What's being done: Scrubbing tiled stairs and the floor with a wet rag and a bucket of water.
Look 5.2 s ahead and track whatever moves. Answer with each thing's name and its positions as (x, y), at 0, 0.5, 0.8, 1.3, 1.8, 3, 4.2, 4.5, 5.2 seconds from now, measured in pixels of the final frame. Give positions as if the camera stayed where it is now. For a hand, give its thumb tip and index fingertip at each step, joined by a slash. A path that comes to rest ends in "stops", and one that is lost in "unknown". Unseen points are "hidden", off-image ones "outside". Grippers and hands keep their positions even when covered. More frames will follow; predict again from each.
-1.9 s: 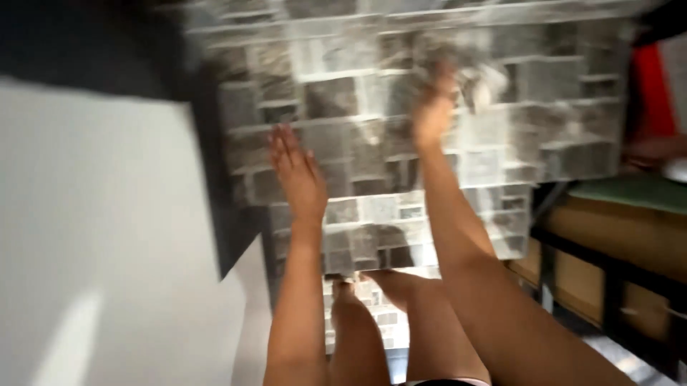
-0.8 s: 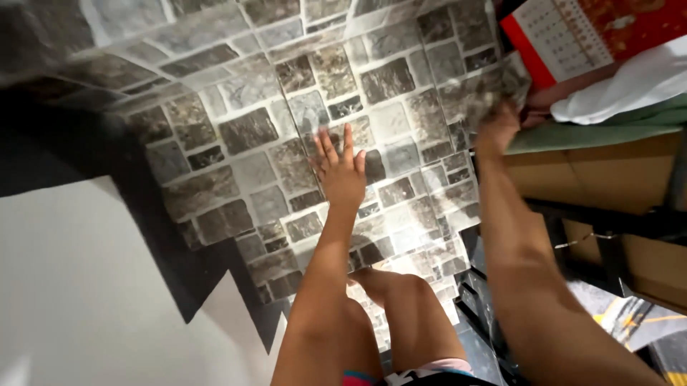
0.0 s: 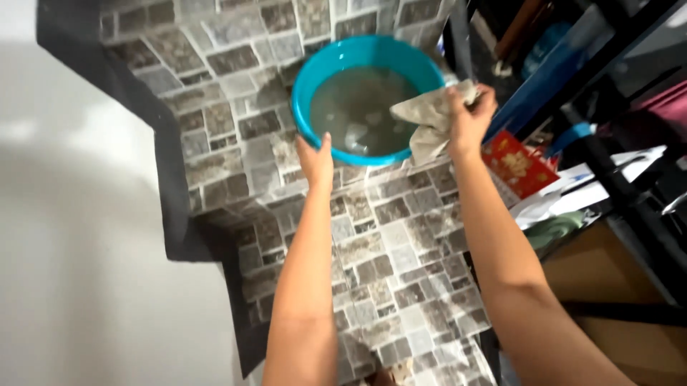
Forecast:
teal plastic basin: (368, 100) (369, 102) (365, 122) (358, 203) (366, 235) stops
beige cleaning rag: (432, 120) (439, 131) (439, 155) (435, 214) (435, 285) (380, 253) (372, 231) (372, 243) (374, 229)
left hand: (327, 135)/(298, 133) (336, 145)/(306, 137) (323, 161)/(298, 151) (306, 214)/(283, 204) (315, 276)/(296, 263) (362, 263)/(360, 252) (364, 248)/(353, 226) (360, 261)/(361, 252) (370, 239)/(366, 222)
right hand: (454, 95)/(468, 90) (449, 100)/(453, 96) (440, 124)/(437, 129) (442, 188)/(443, 192) (444, 259)/(440, 246) (385, 236)/(394, 231) (385, 232)/(384, 225) (390, 251)/(383, 242) (390, 220)/(392, 211)

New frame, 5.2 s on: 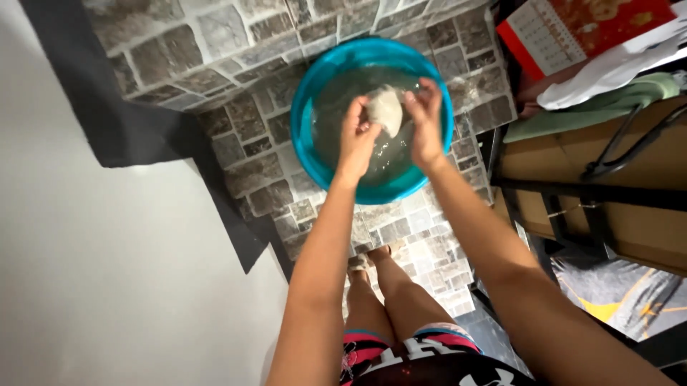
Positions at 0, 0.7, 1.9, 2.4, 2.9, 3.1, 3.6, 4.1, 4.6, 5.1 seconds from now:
beige cleaning rag: (385, 110) (376, 109) (401, 104) (418, 106) (439, 76) (443, 36) outside (524, 82) (509, 163) (514, 178)
left hand: (380, 124)/(374, 100) (361, 104)/(358, 103) (366, 124)/(360, 111) (395, 133)/(388, 102) (375, 109)/(375, 86) (373, 94)/(373, 59) (401, 34)/outside (483, 124)/(488, 55) (460, 143)/(451, 139) (455, 157)/(451, 146)
right hand: (411, 98)/(413, 83) (372, 105)/(375, 101) (404, 114)/(408, 88) (464, 140)/(464, 139) (460, 105)/(461, 98) (466, 69)/(474, 58) (455, 26)/outside (568, 103)/(594, 87) (571, 160)/(578, 152) (578, 153)/(581, 147)

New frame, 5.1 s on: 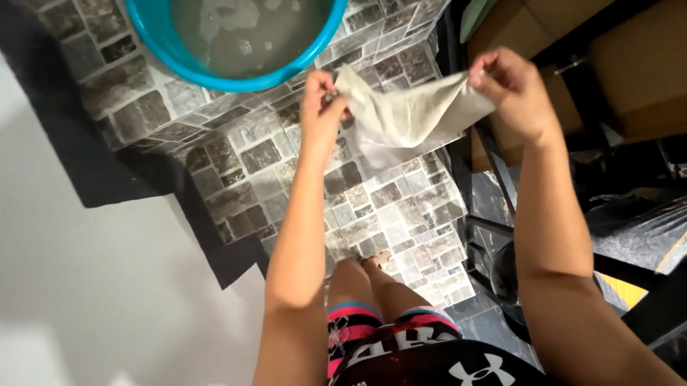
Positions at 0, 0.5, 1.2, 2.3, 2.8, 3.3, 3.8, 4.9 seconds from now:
teal plastic basin: (236, 27) (236, 27) (236, 27) (236, 27) (236, 27) (236, 27) hidden outside
beige cleaning rag: (410, 116) (395, 114) (228, 187) (426, 115) (306, 143) (352, 70) (263, 156) (382, 8)
left hand: (346, 100)/(336, 86) (302, 164)/(305, 151) (235, 230)/(219, 222) (306, 170)/(292, 157) (271, 158)/(250, 149) (207, 167)/(209, 159) (238, 209)/(220, 203) (184, 37)/(150, 44)
right hand: (471, 79)/(473, 71) (396, 137)/(404, 103) (215, 217)/(208, 193) (412, 123)/(419, 99) (318, 143)/(315, 136) (391, 45)/(374, 34) (273, 175)/(270, 160) outside

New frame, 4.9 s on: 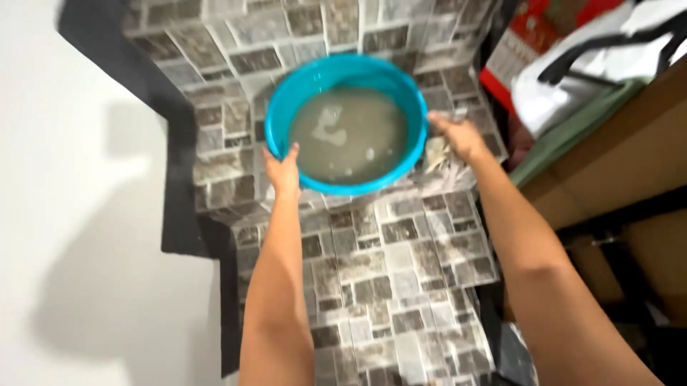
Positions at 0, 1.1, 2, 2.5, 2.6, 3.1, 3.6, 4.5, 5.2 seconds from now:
teal plastic basin: (347, 124) (387, 197) (423, 248) stops
beige cleaning rag: (442, 157) (468, 267) (485, 313) (484, 283) (466, 267) (418, 258) (419, 270) (422, 250) (433, 234)
left hand: (293, 143)/(264, 141) (317, 226)/(304, 200) (366, 264)/(358, 251) (427, 277)/(409, 249) (438, 282)/(422, 253) (400, 267)/(399, 246) (403, 273)/(407, 254) (401, 273)/(408, 259) (431, 241)/(420, 224)
right hand: (433, 120)/(444, 136) (462, 235)/(457, 220) (474, 284)/(474, 275) (499, 259)/(497, 265) (489, 251)/(491, 255) (443, 283)/(434, 263) (435, 263)/(427, 251) (441, 271)/(442, 259) (456, 229)/(457, 227)

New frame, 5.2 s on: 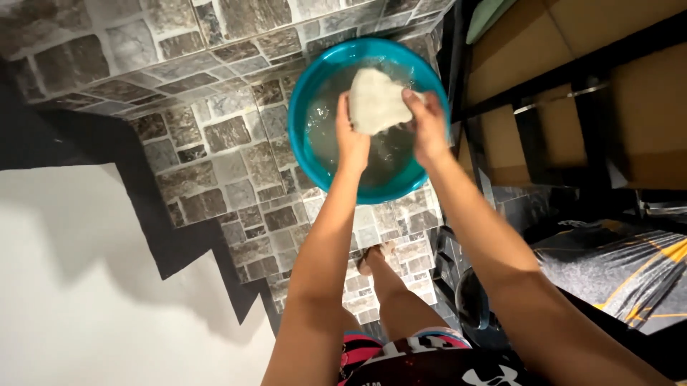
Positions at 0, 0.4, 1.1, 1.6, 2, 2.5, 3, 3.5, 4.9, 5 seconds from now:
beige cleaning rag: (378, 102) (370, 125) (372, 93) (386, 93) (375, 95) (382, 114) (413, 149) (375, 146) (366, 239) (368, 239)
left hand: (376, 111)/(363, 90) (353, 118)/(371, 110) (382, 89)/(372, 84) (395, 91)/(384, 83) (389, 90)/(372, 82) (355, 128)/(345, 104) (377, 157)/(377, 127) (345, 162)/(347, 132) (333, 226)/(329, 217) (335, 230)/(330, 218)
right hand: (405, 92)/(407, 90) (375, 110)/(382, 88) (391, 77)/(385, 73) (388, 80)/(369, 80) (378, 78)/(365, 84) (400, 117)/(410, 86) (431, 165)/(434, 157) (389, 168)/(390, 157) (394, 265)/(396, 256) (397, 266)/(400, 259)

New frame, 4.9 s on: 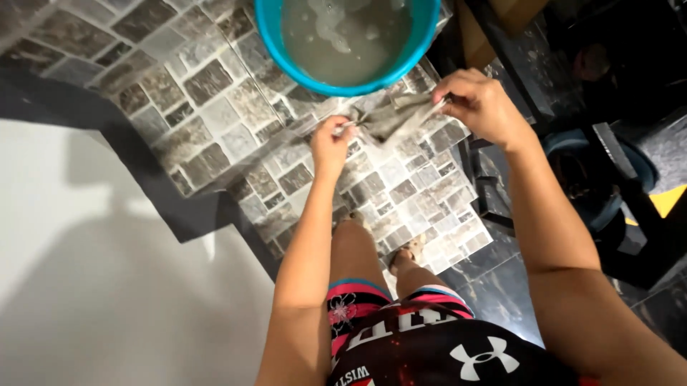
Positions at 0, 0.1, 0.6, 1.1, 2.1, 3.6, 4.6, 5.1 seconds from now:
teal plastic basin: (347, 27) (347, 27) (347, 27) (347, 27) hidden hidden (369, 33) (371, 42)
beige cleaning rag: (395, 116) (397, 115) (458, 142) (396, 127) (349, 105) (456, 86) (472, 72) (463, 69)
left hand: (357, 130)/(349, 121) (359, 134)/(350, 122) (418, 148)/(411, 139) (382, 158)/(382, 142) (294, 157)/(274, 146) (335, 161)/(315, 148) (313, 78)/(284, 67) (301, 67)/(273, 54)
right hand: (436, 116)/(434, 102) (439, 117)/(440, 102) (482, 118)/(487, 104) (446, 142)/(446, 129) (346, 109)/(340, 100) (443, 108)/(449, 87) (457, 36)/(466, 17) (447, 41)/(460, 17)

